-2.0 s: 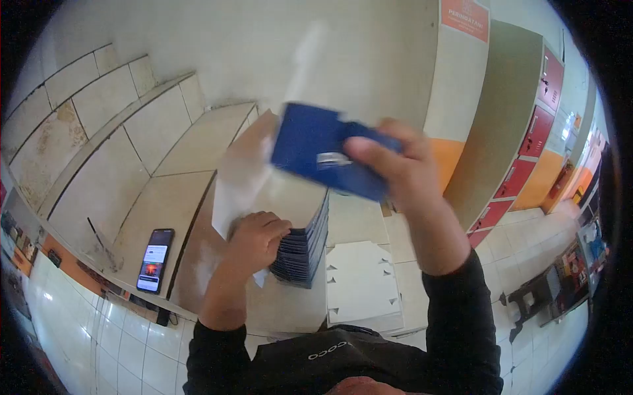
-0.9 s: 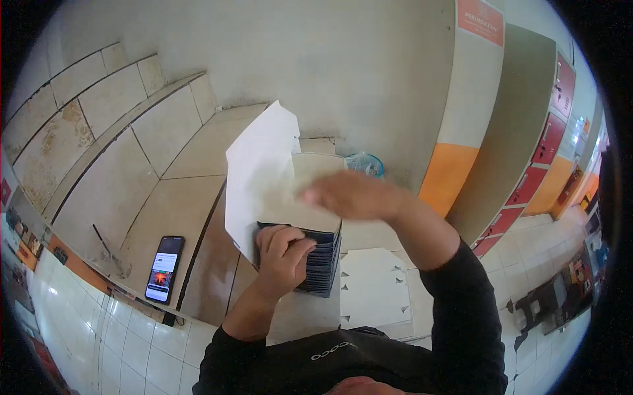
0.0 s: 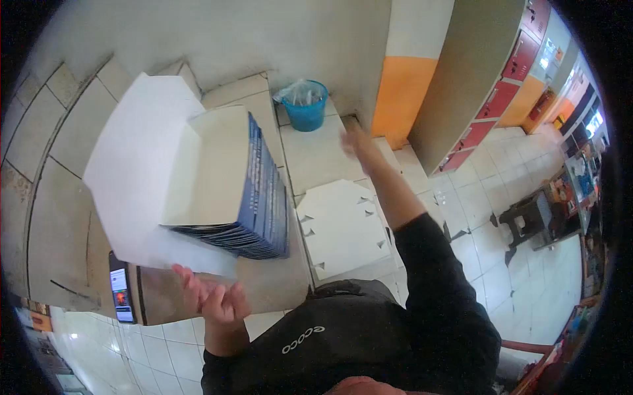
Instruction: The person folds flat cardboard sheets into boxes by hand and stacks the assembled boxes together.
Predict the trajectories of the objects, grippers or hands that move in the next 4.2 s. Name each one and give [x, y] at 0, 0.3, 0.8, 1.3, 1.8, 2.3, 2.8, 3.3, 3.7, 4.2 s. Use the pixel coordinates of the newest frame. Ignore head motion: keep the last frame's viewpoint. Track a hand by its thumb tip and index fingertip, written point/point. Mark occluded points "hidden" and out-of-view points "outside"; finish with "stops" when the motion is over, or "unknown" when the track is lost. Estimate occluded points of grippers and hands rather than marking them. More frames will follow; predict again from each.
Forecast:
assembled blue cardboard box: [201, 168] [201, 168] [201, 168] [201, 168] [206, 164] [339, 138] [355, 180] [360, 187] stops
stack of nested blue boxes: [247, 212] [247, 212] [247, 212] [247, 212] [255, 204] [359, 188] [358, 216] stops
pile of flat cardboard sheets: [342, 228] [342, 228] [341, 217] [349, 218] [357, 220] [433, 207] [489, 212] [474, 121] [239, 224] [254, 250]
blue and orange printed cardboard sheets: [342, 226] [342, 226] [341, 215] [349, 216] [357, 218] [434, 206] [491, 210] [487, 127] [234, 218] [252, 247]
left hand: [234, 281]/[220, 281] [269, 289]/[263, 287] [322, 284]/[318, 281] [197, 272]/[161, 277] [199, 240]/[192, 235] [305, 201]/[293, 190] [327, 221]/[320, 217] [337, 249]/[312, 223] [219, 320]/[188, 289] [255, 312]/[239, 283]
right hand: [343, 144]/[341, 144] [381, 251]/[382, 251] [380, 231]/[380, 234] [383, 236]/[389, 239] [398, 230]/[395, 231] [470, 214]/[467, 207] [521, 234]/[517, 227] [546, 181]/[537, 157] [379, 260]/[364, 233] [302, 292]/[299, 277]

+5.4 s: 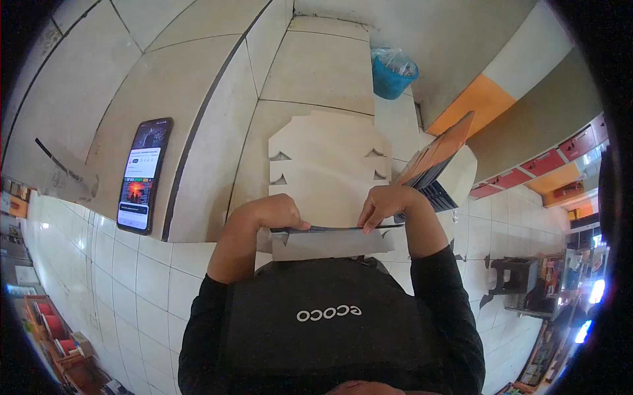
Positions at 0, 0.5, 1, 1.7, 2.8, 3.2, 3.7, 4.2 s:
left hand: [307, 228]/[288, 229] [305, 231]/[287, 230] [305, 230]/[287, 230] [307, 224]/[286, 226] [312, 252]/[316, 235] [314, 243]/[317, 237] [320, 231]/[318, 229] [319, 251]/[324, 231]
right hand: [368, 233]/[363, 225] [367, 233]/[364, 225] [366, 228]/[363, 222] [362, 231]/[355, 223] [352, 209]/[347, 204] [351, 208]/[342, 200] [354, 213]/[341, 197] [348, 220]/[347, 209]

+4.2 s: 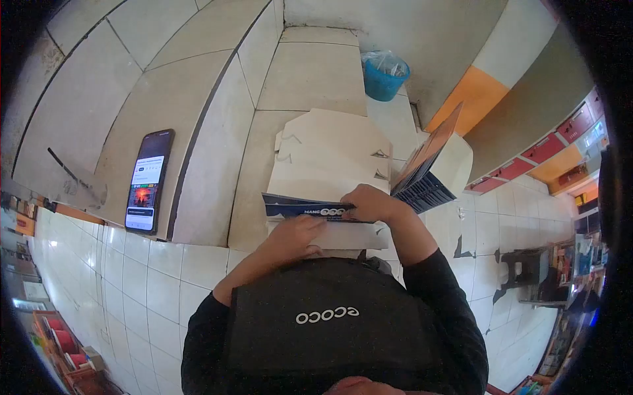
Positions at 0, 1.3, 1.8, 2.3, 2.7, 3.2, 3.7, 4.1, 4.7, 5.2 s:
blue and orange printed cardboard sheets: [330, 168] [333, 165] [333, 164] [333, 166] [333, 166] [334, 164] [330, 162] [379, 134] [370, 180] [343, 203]
left hand: [319, 249]/[323, 229] [311, 242]/[319, 233] [312, 246]/[315, 239] [317, 230]/[330, 224] [314, 230]/[329, 223] [313, 230]/[327, 222] [312, 217]/[312, 214] [251, 219]/[216, 188] [275, 170]/[257, 123] [263, 206]/[258, 190]
right hand: [347, 217]/[345, 207] [344, 216]/[340, 204] [345, 216]/[339, 204] [345, 216]/[341, 205] [345, 215]/[341, 205] [344, 215]/[340, 203] [342, 223]/[344, 215] [413, 220]/[419, 204] [411, 243]/[418, 230] [410, 217]/[435, 200]

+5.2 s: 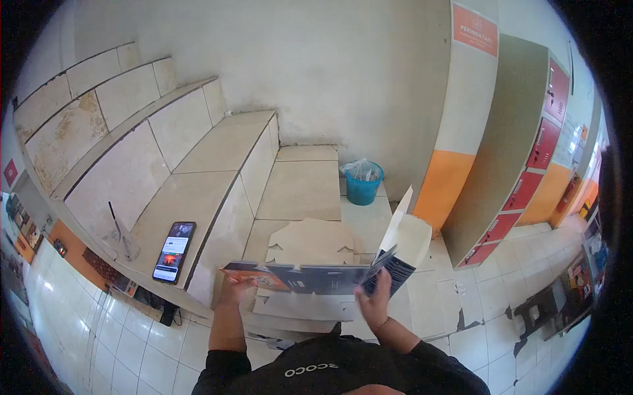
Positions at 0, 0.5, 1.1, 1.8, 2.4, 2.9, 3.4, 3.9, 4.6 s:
blue and orange printed cardboard sheets: [309, 278] [299, 258] [292, 306] [306, 258] [299, 248] [304, 246] [298, 244] [286, 253] [306, 214]
left hand: [254, 283]/[251, 271] [252, 271]/[248, 252] [247, 272]/[253, 265] [281, 263]/[279, 243] [281, 251]/[270, 235] [293, 259]/[289, 241] [274, 251]/[269, 233] [261, 263]/[264, 246] [278, 231]/[247, 213]
right hand: [361, 285]/[378, 268] [345, 254]/[344, 252] [348, 320]/[322, 295] [338, 270]/[311, 246] [331, 234]/[314, 232] [340, 228]/[325, 229] [318, 246]/[337, 208] [306, 270]/[317, 234] [318, 250]/[325, 241]

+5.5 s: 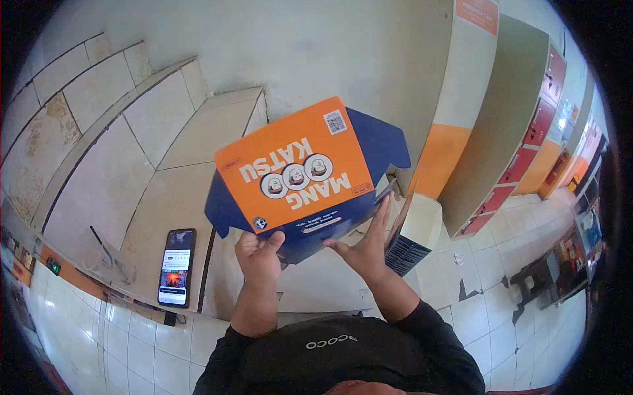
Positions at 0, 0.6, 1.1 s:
blue and orange printed cardboard sheets: [305, 188] [327, 186] [307, 176]
left hand: [281, 233]/[267, 211] [304, 226]/[238, 209] [308, 235]/[288, 209]
right hand: [328, 243]/[389, 198] [336, 247]/[341, 236] [343, 231]/[374, 196]

